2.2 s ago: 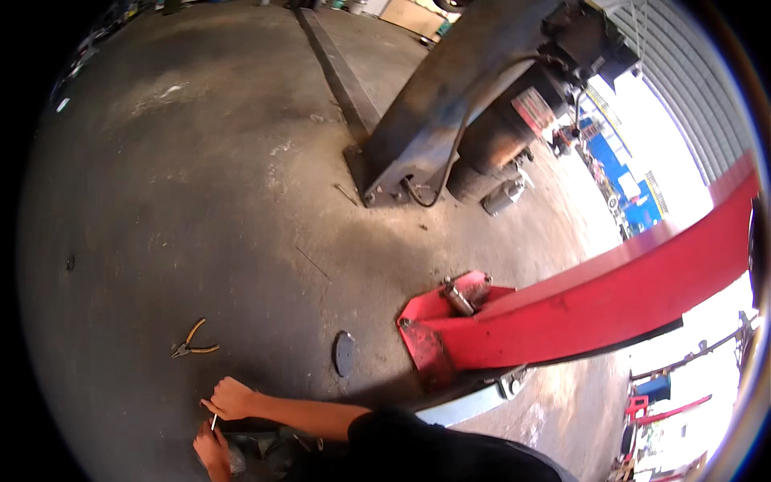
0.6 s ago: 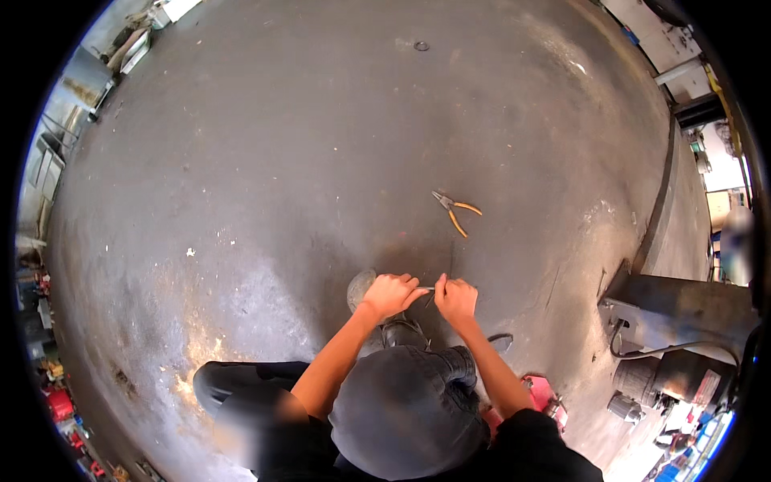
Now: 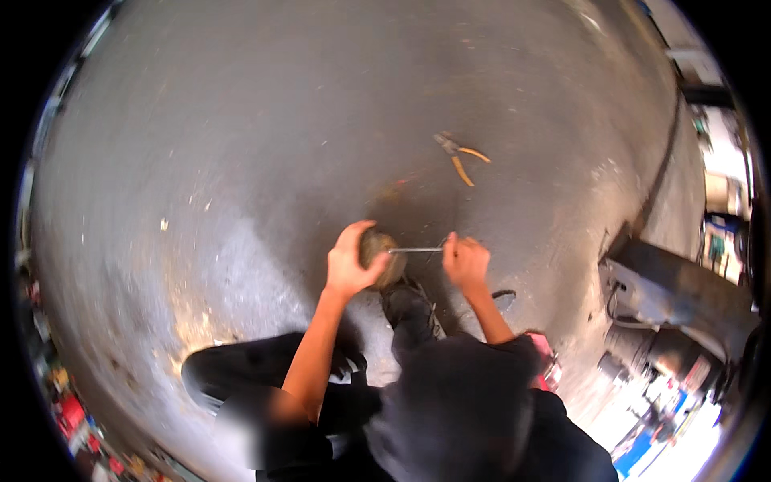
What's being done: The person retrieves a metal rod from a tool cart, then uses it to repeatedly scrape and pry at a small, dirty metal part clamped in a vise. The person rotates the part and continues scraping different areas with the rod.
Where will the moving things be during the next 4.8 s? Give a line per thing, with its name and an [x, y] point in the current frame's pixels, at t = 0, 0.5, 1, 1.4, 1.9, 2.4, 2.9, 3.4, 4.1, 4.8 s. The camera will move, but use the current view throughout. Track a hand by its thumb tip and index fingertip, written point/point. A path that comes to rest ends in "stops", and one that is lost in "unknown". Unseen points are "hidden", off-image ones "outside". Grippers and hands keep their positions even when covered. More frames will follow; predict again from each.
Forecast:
long silver hex key: [428, 249] [421, 250] [427, 255] [420, 253] [400, 265] [399, 261] [394, 240] [386, 234] [386, 233] [398, 242]
round worn rubber lift pad: [381, 257] [367, 261] [380, 262] [372, 261] [355, 276] [355, 277] [359, 276] [353, 275] [350, 275] [356, 278]
left hand: [383, 250]/[367, 221] [345, 230]/[349, 233] [350, 235]/[355, 241] [344, 235]/[349, 241] [329, 252]/[336, 257] [332, 246]/[335, 256] [322, 253]/[331, 267] [325, 257]/[337, 269] [324, 259]/[339, 270] [342, 258]/[346, 265]
right hand: [447, 238]/[452, 255] [438, 239]/[442, 255] [449, 243]/[455, 261] [445, 239]/[450, 255] [431, 246]/[440, 264] [456, 220]/[448, 243] [436, 175]/[441, 205] [423, 155]/[434, 183] [416, 151]/[429, 178] [429, 183]/[432, 193]

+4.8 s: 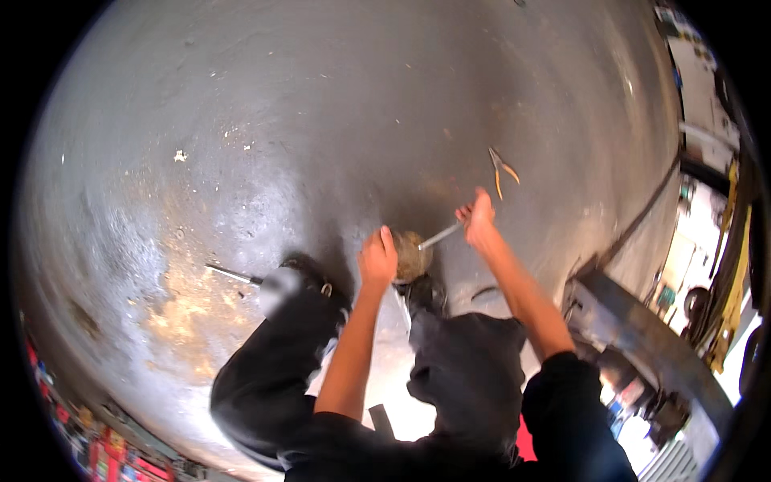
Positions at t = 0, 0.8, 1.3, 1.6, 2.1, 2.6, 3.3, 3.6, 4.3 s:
long silver hex key: [445, 233] [487, 230] [487, 230] [487, 230] [487, 230] [476, 244] [467, 220] [477, 224] [457, 227]
round worn rubber lift pad: [408, 257] [439, 256] [439, 256] [439, 256] [439, 256] [443, 261] [434, 238] [442, 241] [422, 248]
left hand: [384, 232]/[380, 237] [106, 314]/[111, 319] unknown
right hand: [475, 189]/[471, 196] [359, 437]/[346, 432] [313, 311]/[295, 316] [128, 324]/[117, 310] [115, 52]/[117, 58] [452, 275]/[458, 283] [437, 246]/[446, 257] [439, 259]/[449, 269] [426, 269]/[438, 275]

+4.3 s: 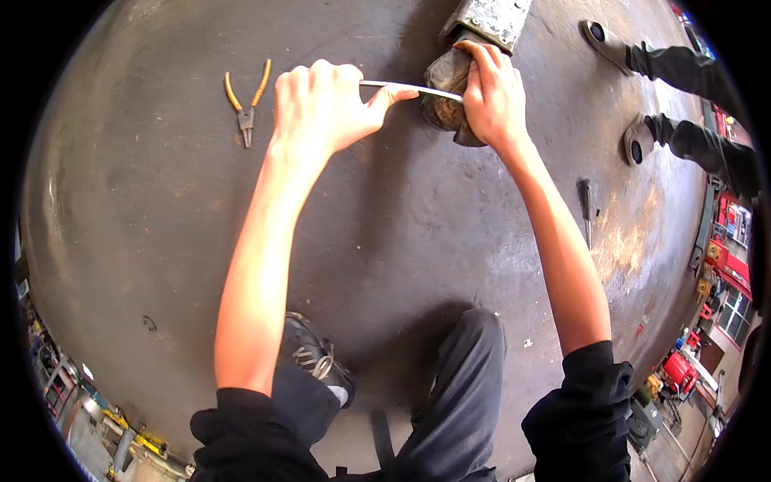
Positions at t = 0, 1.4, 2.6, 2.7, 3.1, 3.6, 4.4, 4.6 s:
long silver hex key: [395, 86] [413, 163] [399, 168] [398, 169] [399, 173] [403, 175] [409, 178] [407, 180]
round worn rubber lift pad: [455, 94] [485, 149] [474, 147] stops
left hand: [409, 97]/[341, 89] [423, 171]/[357, 177] [414, 172]/[351, 191] [414, 171]/[351, 191] [418, 173]/[355, 195] [419, 175]/[359, 201] [423, 179]/[366, 215] [422, 177]/[365, 216]
right hand: [473, 67]/[463, 44] [526, 148]/[530, 136] [514, 147]/[521, 135] stops

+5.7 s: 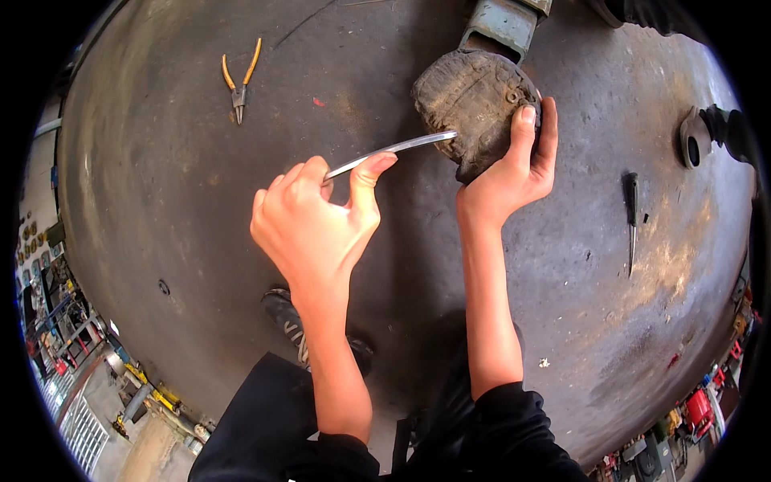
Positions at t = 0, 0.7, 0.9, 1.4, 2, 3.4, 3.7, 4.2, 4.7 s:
long silver hex key: [376, 154] [395, 168] [344, 157] [283, 106] [293, 109] [336, 160] [336, 186] [323, 170] [321, 152]
round worn rubber lift pad: [476, 111] [487, 111] [457, 97] [371, 64] [365, 72] [415, 92] [394, 84] [375, 74] [381, 72]
left hand: [389, 152]/[312, 206] [398, 167]/[339, 234] [343, 160]/[284, 199] [284, 118]/[238, 144] [302, 110]/[253, 164] [324, 162]/[290, 221] [333, 211]/[343, 260] [326, 184]/[319, 230] [310, 171]/[305, 231]
right hand: [533, 109]/[546, 99] [542, 112]/[554, 103] [489, 100]/[511, 85] [414, 69]/[441, 33] [394, 75]/[382, 21] [507, 97]/[487, 54] [480, 83]/[460, 48] [430, 67]/[421, 50] [375, 109]/[389, 95]

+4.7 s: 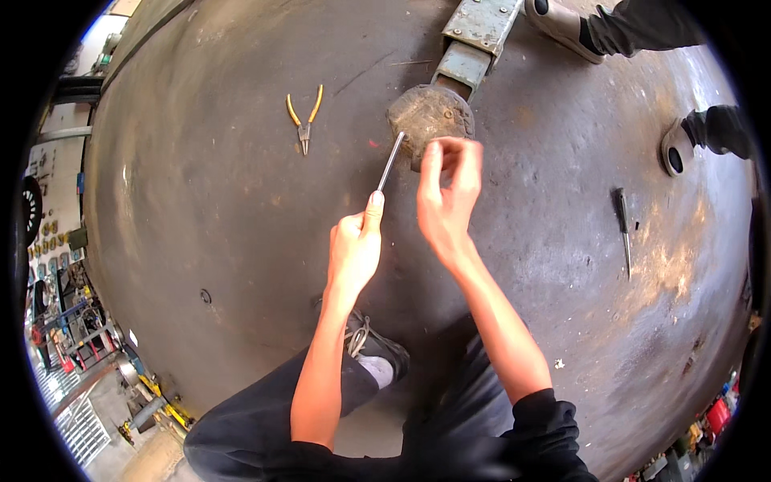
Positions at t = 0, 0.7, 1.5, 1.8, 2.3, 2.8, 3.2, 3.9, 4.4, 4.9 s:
long silver hex key: [384, 180] [361, 218] [352, 134] [350, 128] [361, 104] [364, 99] [367, 99] [369, 105] [375, 112] [369, 110]
left hand: [378, 192]/[367, 239] [374, 234]/[373, 255] [393, 134]/[366, 135] [388, 134]/[362, 132] [391, 126]/[369, 116] [387, 127]/[372, 110] [391, 132]/[372, 117] [386, 127]/[356, 93] [384, 129]/[353, 98] [375, 110]/[336, 93]
right hand: [425, 150]/[433, 141] [376, 170]/[361, 189] [471, 95]/[467, 83] [451, 99]/[448, 84] [444, 104]/[446, 86] [419, 136]/[422, 111] [405, 146]/[411, 136] [400, 150]/[417, 87] [419, 146]/[421, 96] [472, 119]/[483, 108]

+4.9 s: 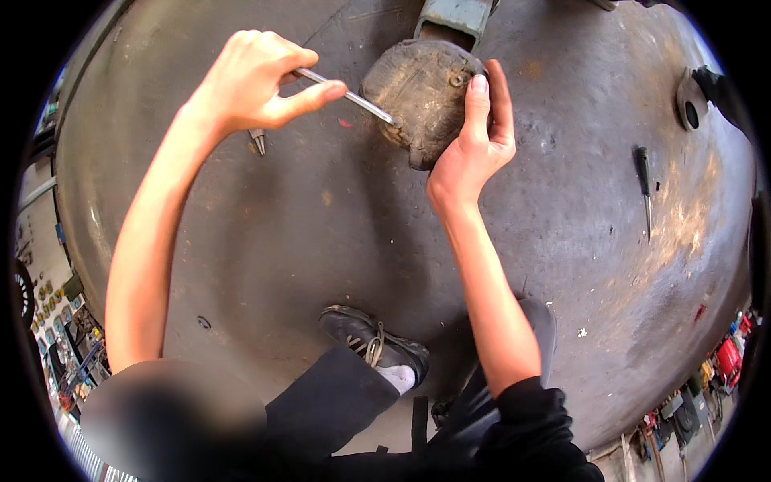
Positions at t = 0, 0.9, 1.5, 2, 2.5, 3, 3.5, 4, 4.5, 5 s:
long silver hex key: [331, 87] [350, 136] [376, 185] [385, 184] [339, 164] [338, 174] [322, 159] [303, 120] [293, 123] [308, 117]
round worn rubber lift pad: [423, 99] [447, 108] [443, 113] [441, 101] [412, 94] [408, 95] [424, 91] [419, 91] [414, 92] [411, 93]
left hand: [339, 84]/[281, 73] [360, 133]/[296, 161] [374, 177]/[342, 242] [382, 193]/[374, 251] [342, 177]/[318, 236] [339, 184]/[322, 230] [382, 129]/[345, 152] [362, 125]/[359, 107] [364, 129]/[351, 115] [309, 125]/[273, 133]
right hand: [482, 81]/[492, 64] [506, 87]/[512, 75] [502, 97]/[505, 81] [494, 90]/[499, 70] [465, 84]/[473, 63] stops

